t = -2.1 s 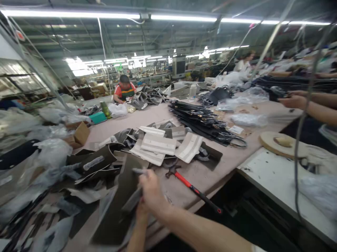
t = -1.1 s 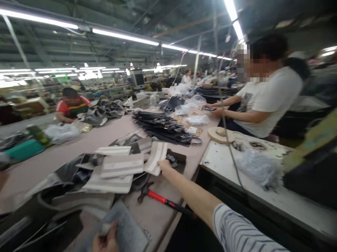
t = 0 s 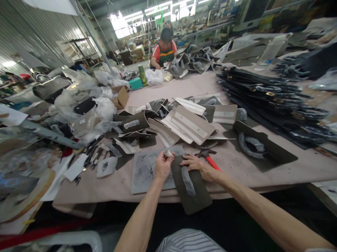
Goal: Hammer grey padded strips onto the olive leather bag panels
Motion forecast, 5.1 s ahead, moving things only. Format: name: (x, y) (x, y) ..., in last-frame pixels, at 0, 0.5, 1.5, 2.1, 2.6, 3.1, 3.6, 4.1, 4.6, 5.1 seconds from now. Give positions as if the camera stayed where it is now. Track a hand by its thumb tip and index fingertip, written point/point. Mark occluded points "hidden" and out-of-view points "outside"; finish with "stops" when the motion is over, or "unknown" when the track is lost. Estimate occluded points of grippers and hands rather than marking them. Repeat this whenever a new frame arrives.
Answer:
red and black claw hammer: (215, 166) (215, 166) (215, 166) (221, 174) (213, 152) (209, 152) (216, 165) (222, 174) stops
small metal punch: (167, 154) (175, 153) (176, 153) (176, 153) (179, 155) (180, 156) (180, 156) (158, 148) (176, 150) (175, 153)
olive leather panel with grey handle: (190, 184) (185, 184) (187, 179) (187, 180) (187, 180) (187, 180) (187, 180) (179, 176) (185, 181) (185, 181)
left hand: (174, 155)/(172, 153) (180, 155)/(178, 154) (180, 156)/(180, 154) (180, 155)/(180, 155) (180, 159)/(183, 157) (181, 159)/(183, 158) (182, 160)/(183, 157) (167, 143)/(166, 144) (181, 153)/(179, 149) (179, 155)/(178, 153)
right hand: (189, 175)/(185, 175) (200, 182)/(186, 174) (201, 175)/(186, 169) (219, 175)/(219, 173) (208, 159)/(212, 166) (208, 151)/(211, 158) (212, 166)/(212, 162) (186, 173)/(184, 174) (181, 172)/(183, 168) (180, 173)/(180, 165)

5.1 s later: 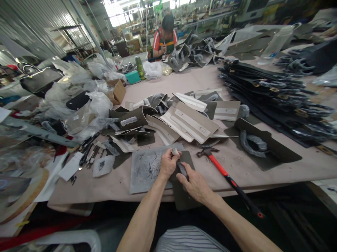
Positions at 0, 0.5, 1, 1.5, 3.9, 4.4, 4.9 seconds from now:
red and black claw hammer: (225, 175) (225, 174) (217, 159) (225, 153) (226, 178) stops
small metal punch: (175, 152) (176, 152) (178, 153) (180, 155) (137, 184) (141, 186) (144, 188)
olive leather panel with grey handle: (185, 181) (187, 182) (187, 182) (187, 182) (171, 151) hidden hidden
left hand: (179, 154)/(178, 152) (180, 155)/(180, 153) (181, 157)/(182, 154) (181, 158)/(183, 157) (142, 185)/(142, 182) unknown
right hand: (180, 173)/(180, 164) (225, 174)/(227, 176) (210, 163)/(215, 169) (219, 152)/(221, 159) (164, 149)/(155, 152) (85, 192)/(89, 181) (209, 127)/(213, 124)

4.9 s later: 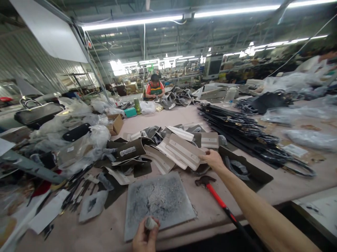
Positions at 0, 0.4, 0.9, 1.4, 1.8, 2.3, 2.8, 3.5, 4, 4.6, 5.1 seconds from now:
red and black claw hammer: (225, 207) (225, 207) (225, 207) (225, 207) (225, 207) (222, 203) (214, 191) (197, 186) (213, 193) (224, 201) (224, 201)
small metal punch: (144, 227) (148, 228) (155, 191) (168, 179) (170, 179) (171, 180) (173, 180) (175, 184) (175, 183) (152, 164) (168, 176)
olive leather panel with grey handle: (186, 150) (188, 153) (182, 205) (183, 211) (181, 211) (185, 214) (185, 214) (185, 214) (185, 214) (185, 227) (200, 217)
right hand: (199, 155)/(202, 153) (199, 160)/(197, 160) (190, 239)/(182, 237) (187, 217)/(186, 208) (178, 214)/(183, 224) (217, 202)/(218, 199) (208, 186)/(210, 193) (197, 178)/(201, 185) (206, 194)/(204, 188) (185, 207)/(182, 207) (197, 200)/(202, 204)

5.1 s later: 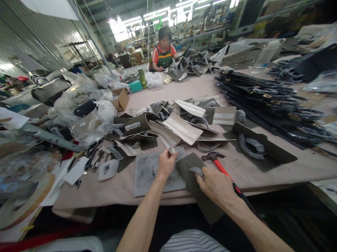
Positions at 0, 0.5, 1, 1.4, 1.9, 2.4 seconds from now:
small metal punch: (172, 150) (197, 172) (159, 158) (177, 155) (180, 155) (181, 157)
olive leather panel with grey handle: (201, 186) (193, 184) (186, 182) (186, 183) stops
left hand: (176, 152)/(174, 152) (199, 173)/(200, 171) (165, 159)/(162, 155) (183, 156)/(180, 153) (184, 157)/(183, 156) (184, 160)/(185, 158)

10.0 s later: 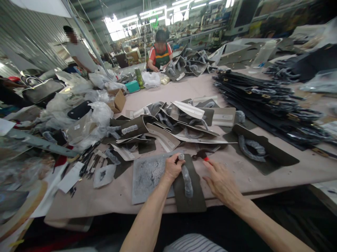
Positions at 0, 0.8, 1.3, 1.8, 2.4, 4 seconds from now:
red and black claw hammer: (216, 171) (223, 181) (223, 181) (220, 179) (207, 169) (218, 185)
small metal punch: (181, 157) (165, 155) (173, 159) (175, 159) (179, 163) (156, 165)
olive leather panel with grey handle: (189, 184) (186, 188) (188, 189) (188, 189) (188, 189) (183, 175)
left hand: (183, 161)/(184, 159) (172, 156)/(169, 153) (177, 160)/(176, 158) (179, 161)/(178, 159) (180, 165)/(182, 163) (160, 164)/(158, 162)
right hand: (205, 176)/(202, 166) (186, 175)/(189, 174) (194, 174)/(198, 167) (215, 179)/(218, 182) (204, 167)/(210, 172) (187, 154)/(186, 151)

